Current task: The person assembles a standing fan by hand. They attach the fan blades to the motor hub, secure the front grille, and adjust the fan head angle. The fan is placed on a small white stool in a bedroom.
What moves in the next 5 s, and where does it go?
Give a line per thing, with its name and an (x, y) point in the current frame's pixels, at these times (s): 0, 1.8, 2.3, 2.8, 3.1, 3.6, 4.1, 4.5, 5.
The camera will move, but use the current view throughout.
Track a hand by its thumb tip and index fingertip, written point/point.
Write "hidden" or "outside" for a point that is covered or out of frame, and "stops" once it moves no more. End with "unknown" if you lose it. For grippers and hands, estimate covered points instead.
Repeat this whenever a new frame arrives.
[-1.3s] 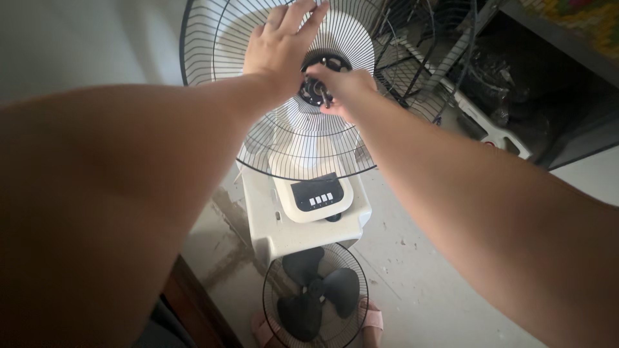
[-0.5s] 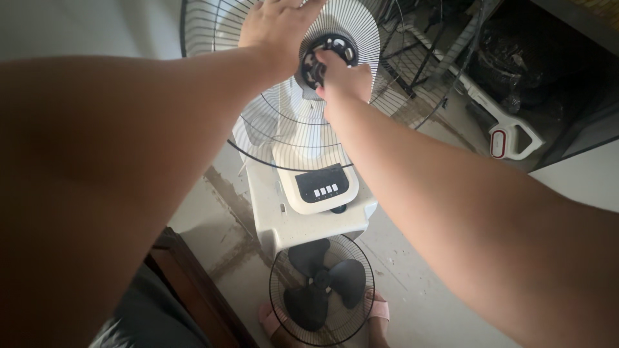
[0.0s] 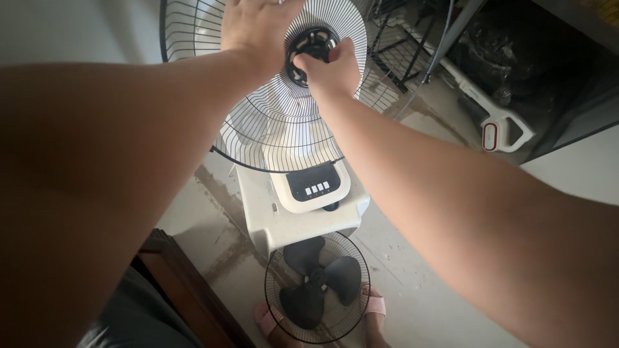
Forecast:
black wire rear fan grille: (309, 46) (300, 53) (305, 44) (308, 46) (300, 62) (300, 73) (309, 71) (309, 78) (309, 83)
black plastic grille lock nut: (311, 56) (312, 44) (313, 42) (317, 53) (312, 56) (304, 70) hidden hidden hidden
left hand: (284, 49)/(308, 1) (299, 77)/(293, 41) (294, 71)/(292, 24) (301, 153)/(292, 160) (285, 156)/(286, 155) (280, 160)/(277, 152) (283, 154)/(283, 149) (284, 158)/(280, 152) (282, 164)/(281, 157)
right hand: (298, 59)/(328, 60) (295, 52)/(330, 36) (295, 55)/(331, 43) (299, 55)/(333, 53) (298, 61)/(329, 58) (302, 62)/(321, 57) (312, 71)/(328, 64) (501, 20)/(456, 28) (443, 33)/(443, 39)

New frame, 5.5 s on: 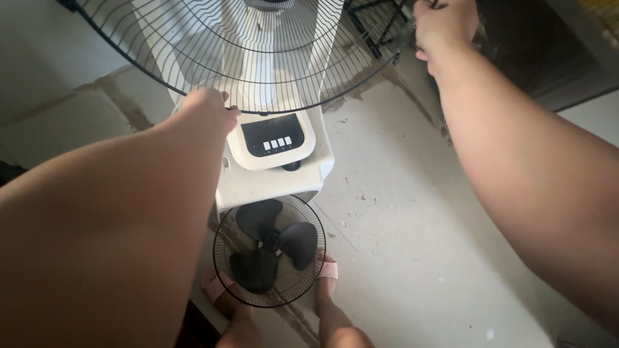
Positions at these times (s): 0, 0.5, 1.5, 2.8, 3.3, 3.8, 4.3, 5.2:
black wire rear fan grille: (261, 17) (263, 14) (270, 1) outside outside outside outside outside
black plastic grille lock nut: hidden hidden hidden outside (284, 3) (317, 68) (283, 19) outside
left hand: (213, 88)/(214, 91) (218, 78)/(210, 89) (232, 95)/(219, 98) outside outside/(277, 1) outside/(282, 1) outside/(287, 12) outside/(268, 12)
right hand: (420, 4)/(426, 14) outside/(413, 1) outside outside (275, 26)/outside (327, 28)/(320, 45) (271, 7)/(287, 6) outside

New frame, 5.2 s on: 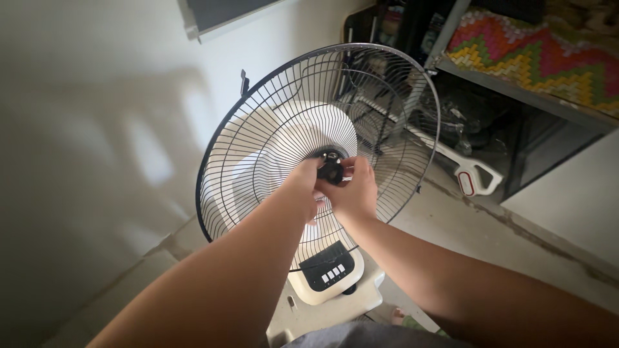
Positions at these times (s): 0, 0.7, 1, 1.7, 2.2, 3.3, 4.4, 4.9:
left hand: (320, 162)/(323, 180) (303, 164)/(324, 176) (297, 164)/(311, 170) (318, 162)/(313, 180) (322, 171)/(319, 181) (294, 163)/(307, 170) stops
right hand: (315, 185)/(345, 165) (319, 182)/(344, 163) (322, 160)/(329, 174) (333, 156)/(324, 166) (327, 160)/(328, 168) (320, 168)/(341, 170) (325, 161)/(329, 176) (333, 160)/(326, 169)

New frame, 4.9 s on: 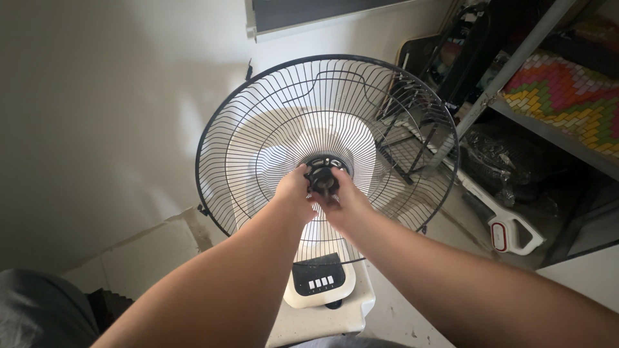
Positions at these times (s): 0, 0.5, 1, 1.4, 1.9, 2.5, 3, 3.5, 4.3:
right hand: (338, 171)/(330, 178) (310, 183)/(339, 177) (344, 182)/(330, 183) (342, 176)/(327, 181) (317, 175)/(344, 178) (326, 167)/(332, 177) (336, 168)/(329, 174) (327, 165)/(322, 175) (329, 168)/(321, 174)

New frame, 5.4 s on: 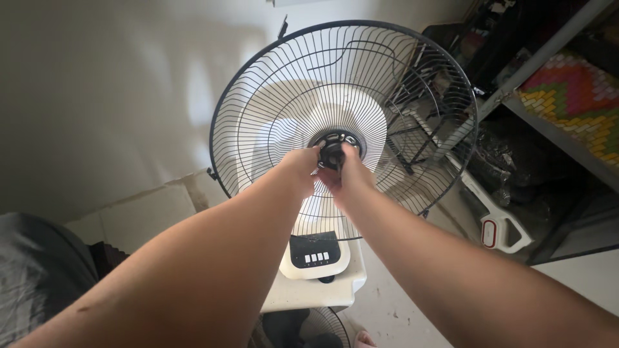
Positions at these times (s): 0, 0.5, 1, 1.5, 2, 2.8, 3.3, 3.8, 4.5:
black wire rear fan grille: (343, 131) (340, 128) (341, 128) (339, 130) (343, 129) (352, 129) (351, 131) (353, 119) (342, 125)
white fan body with button base: (317, 224) (317, 224) (317, 224) (317, 224) (317, 224) (317, 224) (308, 216) (304, 212) (311, 215)
left hand: (317, 155)/(316, 156) (314, 153)/(309, 160) (315, 156)/(306, 157) (313, 162)/(311, 158) (307, 165)/(315, 165) (261, 133)/(217, 97) (256, 100)/(242, 101) (252, 99)/(238, 102) (311, 171)/(302, 164)
right hand: (347, 147)/(339, 157) (360, 159)/(354, 169) (355, 162)/(346, 184) (352, 164)/(347, 188) (349, 172)/(338, 211) (347, 140)/(335, 158) (354, 148)/(329, 142) (350, 150)/(329, 151) (343, 139)/(327, 154)

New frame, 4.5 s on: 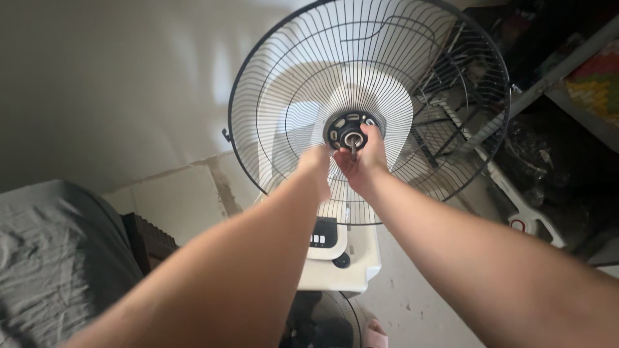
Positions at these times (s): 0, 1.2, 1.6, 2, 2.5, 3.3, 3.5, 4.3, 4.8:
black wire rear fan grille: (368, 111) (382, 114) stops
black plastic grille lock nut: (353, 138) (376, 128) stops
dark three-blade fan propeller: (311, 327) (311, 327) (311, 327) (311, 327) (327, 329) outside outside (546, 258) (505, 253)
left hand: (331, 157)/(323, 149) (304, 315)/(304, 311) outside outside outside outside outside outside outside
right hand: (367, 126)/(350, 140) (360, 289)/(351, 305) outside (344, 344)/(332, 307) (343, 336)/(322, 313) outside outside (482, 261)/(507, 247) (438, 244)/(504, 227)

